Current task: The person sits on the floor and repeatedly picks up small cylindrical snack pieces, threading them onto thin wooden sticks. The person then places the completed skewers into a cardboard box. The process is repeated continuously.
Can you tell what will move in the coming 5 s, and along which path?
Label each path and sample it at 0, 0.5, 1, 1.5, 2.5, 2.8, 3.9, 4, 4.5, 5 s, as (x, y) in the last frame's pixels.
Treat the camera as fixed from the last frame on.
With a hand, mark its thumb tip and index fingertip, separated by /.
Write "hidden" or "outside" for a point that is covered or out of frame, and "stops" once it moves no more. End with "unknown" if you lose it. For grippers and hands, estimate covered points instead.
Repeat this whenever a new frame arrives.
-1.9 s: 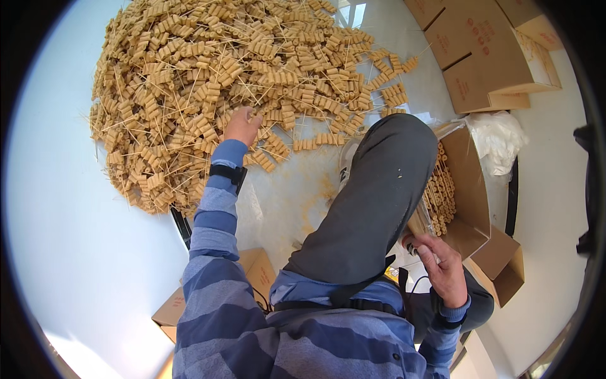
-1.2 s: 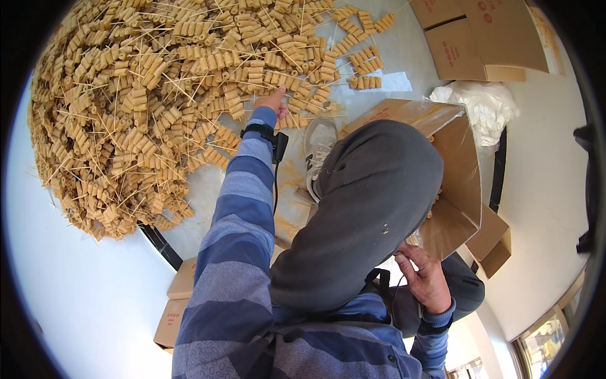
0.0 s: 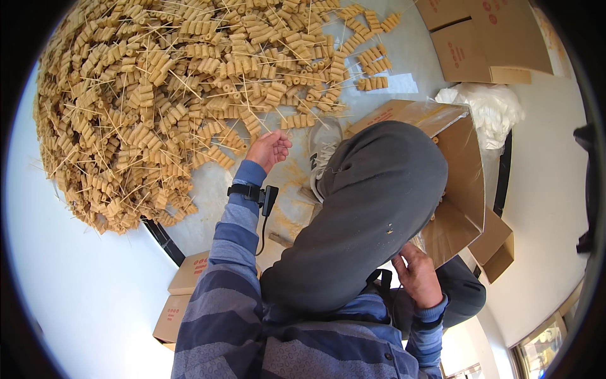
bunch of snack skewers: (252, 124) (235, 102) (231, 92) (212, 112) (264, 191) (366, 212) (478, 128) (467, 119) (456, 111) (444, 110)
left hand: (276, 130)/(285, 135) (243, 102)/(257, 104) (225, 95)/(240, 98) (230, 135)/(236, 130) (279, 215)/(309, 166) (333, 258)/(359, 212) (243, 127)/(245, 107) (245, 111)/(253, 91) (250, 73)/(249, 73) (260, 84)/(258, 86)
right hand: (392, 254)/(393, 246) (389, 258)/(391, 250) (389, 259)/(391, 251) (397, 255)/(400, 249) (317, 273)/(322, 256) (324, 293)/(320, 277) (444, 229)/(417, 227) (436, 224)/(409, 222) (432, 224)/(406, 224) (426, 224)/(402, 225)

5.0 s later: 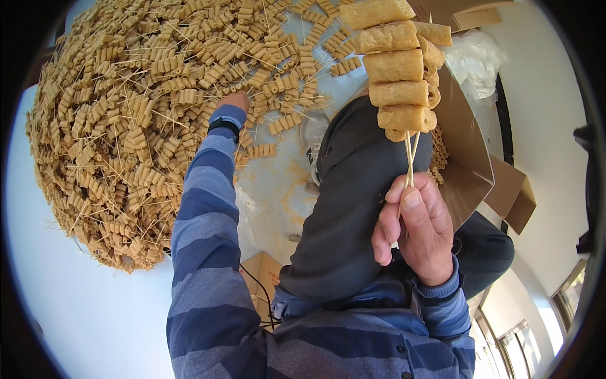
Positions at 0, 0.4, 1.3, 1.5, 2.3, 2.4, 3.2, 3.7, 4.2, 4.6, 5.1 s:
bunch of snack skewers: (398, 70) (395, 68) (455, 196) (457, 205) (457, 229) (460, 229) (457, 231) (444, 217) (444, 230) (427, 230) (420, 232)
left hand: (241, 99)/(240, 100) (180, 110)/(193, 124) (440, 264)/(433, 226) (443, 275)/(440, 226) (395, 215)/(437, 190) (400, 228)/(438, 198) (431, 257)/(458, 220) (401, 232)/(411, 159) (397, 236)/(421, 154) (374, 231)/(412, 181) (365, 240)/(405, 187)
right hand: (413, 189)/(390, 195) (415, 179)/(390, 192) (435, 274)/(416, 266) (444, 279)/(425, 275) (432, 283)/(422, 274) (434, 278)/(425, 269) (431, 270)/(418, 267) (437, 265)/(421, 257) (444, 270)/(423, 276) (432, 273)/(411, 280) (431, 267)/(412, 267)

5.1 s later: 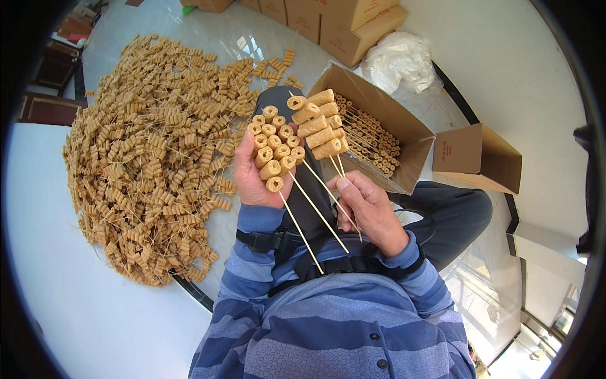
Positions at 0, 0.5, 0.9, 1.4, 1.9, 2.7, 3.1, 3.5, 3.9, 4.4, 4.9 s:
bunch of snack skewers: (294, 138) (291, 150) (292, 147) (292, 149) (289, 149) (291, 156) (293, 151) (337, 152) (375, 138) (414, 132) (392, 147)
left hand: (241, 132)/(269, 114) (245, 147)/(277, 102) (243, 140)/(267, 107) (237, 143)/(280, 111) (241, 146)/(276, 114) (247, 145)/(289, 114) (250, 137)/(295, 116) (325, 167)/(335, 136) (377, 153)/(363, 119) (399, 145)/(426, 106) (384, 150)/(413, 137)
right hand: (341, 181)/(329, 190) (344, 189)/(335, 197) (342, 192)/(333, 190) (340, 194)/(337, 183) (337, 196)/(332, 187) (347, 197)/(332, 207) (348, 195)/(344, 174) (332, 197)/(361, 145) (370, 176)/(393, 137) (367, 192)/(376, 170) (361, 191)/(370, 173)

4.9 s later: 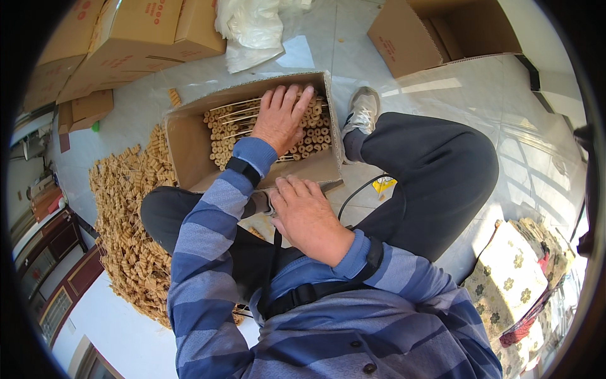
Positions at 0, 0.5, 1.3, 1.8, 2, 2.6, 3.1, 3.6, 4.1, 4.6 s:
bunch of snack skewers: (298, 118) (305, 110) stops
left hand: (297, 125)/(311, 87) (307, 124)/(317, 90) (322, 117)/(316, 88) (319, 108)/(314, 99) (317, 108)/(314, 104) (317, 116)/(312, 111) (316, 134)/(321, 115) (321, 144)/(319, 138) (320, 147)/(320, 140) (301, 128)/(311, 109)
right hand: (276, 219)/(275, 191) (281, 214)/(276, 195) (283, 214)/(277, 196) (284, 214)/(277, 196) (284, 216)/(278, 198) (284, 216)/(278, 198) (285, 211)/(279, 193) (308, 137)/(315, 112) (309, 123)/(320, 109) (311, 199)/(309, 189)

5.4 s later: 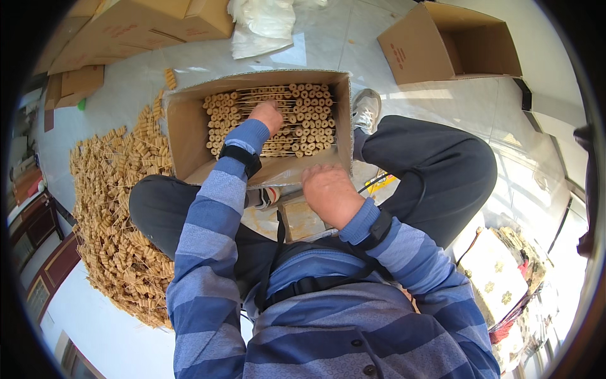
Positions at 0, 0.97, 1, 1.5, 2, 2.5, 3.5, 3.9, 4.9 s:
bunch of snack skewers: hidden hidden hidden hidden hidden (213, 241) (229, 187) (225, 191) (192, 231)
left hand: (273, 119)/(276, 114) (291, 151)/(280, 150) (291, 152)/(281, 151) (293, 153)/(288, 153) (120, 188)/(123, 174) (217, 244)/(214, 243) (249, 202)/(252, 198) (244, 202)/(248, 200) (219, 247)/(216, 241)
right hand: (314, 188)/(311, 181) (306, 188)/(305, 183) (306, 188)/(305, 183) (303, 186)/(303, 181) (316, 177)/(311, 166) (279, 192)/(275, 172) (279, 216)/(276, 202) (274, 218)/(274, 206) (243, 218)/(240, 202)

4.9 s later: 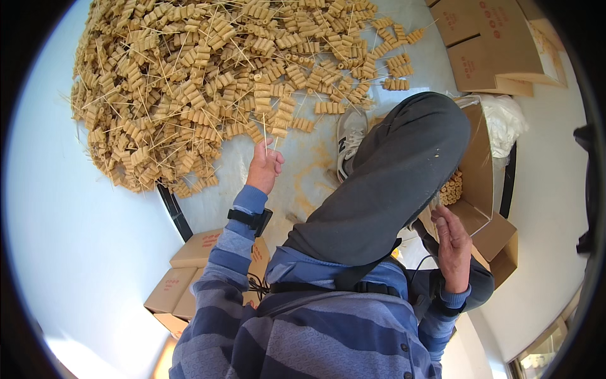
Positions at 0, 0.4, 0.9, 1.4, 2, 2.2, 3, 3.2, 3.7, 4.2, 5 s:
bunch of snack skewers: (274, 108) (440, 137) (427, 118) (439, 115) (365, 84) (384, 90) (492, 156) (488, 168) (475, 187) (475, 220) (474, 237)
left hand: (275, 154)/(277, 145) (367, 198)/(384, 198) (249, 104)/(238, 96) (251, 115)/(247, 117) (343, 153)/(349, 170) (355, 164)/(361, 178) (278, 90)/(285, 98) (270, 90)/(273, 103) (264, 100)/(282, 100) (458, 225)/(464, 181) (472, 225)/(486, 194)
right hand: (441, 221)/(440, 207) (377, 184)/(355, 167) (411, 166)/(388, 162) (414, 153)/(379, 153) (352, 125)/(330, 130) (356, 127)/(338, 142) (476, 192)/(457, 193) (471, 200)/(452, 201) (449, 218)/(429, 222) (452, 256)/(429, 264) (458, 261)/(422, 255)

